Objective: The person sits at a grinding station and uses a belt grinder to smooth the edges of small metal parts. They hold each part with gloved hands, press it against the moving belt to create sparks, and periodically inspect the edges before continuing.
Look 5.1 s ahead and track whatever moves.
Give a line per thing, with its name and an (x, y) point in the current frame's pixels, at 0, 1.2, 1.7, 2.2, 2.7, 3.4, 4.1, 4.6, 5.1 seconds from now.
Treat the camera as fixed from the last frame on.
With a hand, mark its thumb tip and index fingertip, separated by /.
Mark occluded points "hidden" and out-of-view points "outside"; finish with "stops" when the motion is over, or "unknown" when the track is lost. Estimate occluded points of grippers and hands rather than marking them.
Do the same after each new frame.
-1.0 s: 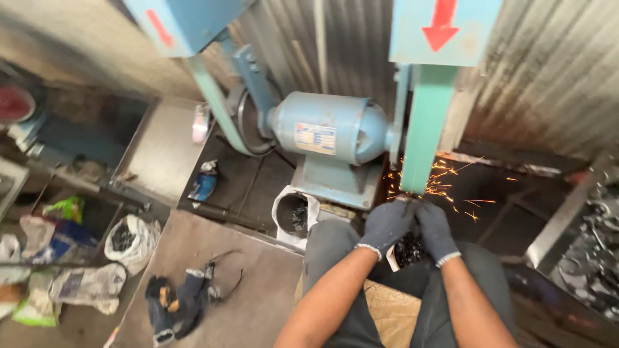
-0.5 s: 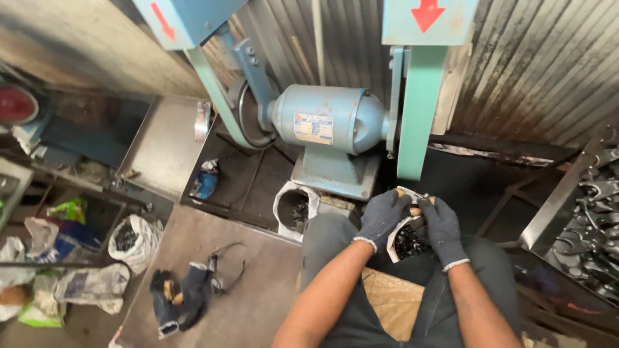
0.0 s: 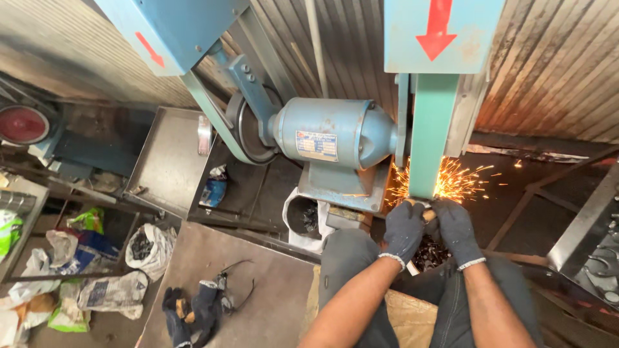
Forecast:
small curved metal part: (424, 202) (450, 199) (431, 212) (419, 201) (436, 201) (436, 211) (421, 201) (435, 206) (424, 210)
left hand: (424, 213)/(423, 209) (443, 206)/(437, 205) (425, 216)/(418, 219) (412, 205)/(410, 207) (429, 206)/(426, 213) (432, 225)/(421, 221) (424, 209)/(418, 214) (432, 219)/(419, 213) (423, 224)/(414, 217)
right hand: (437, 203)/(432, 210) (467, 206)/(454, 208) (441, 223)/(437, 213) (429, 205)/(429, 207) (445, 205)/(445, 210) (439, 223)/(437, 203) (429, 202)/(423, 204) (443, 209)/(432, 200) (430, 219)/(422, 211)

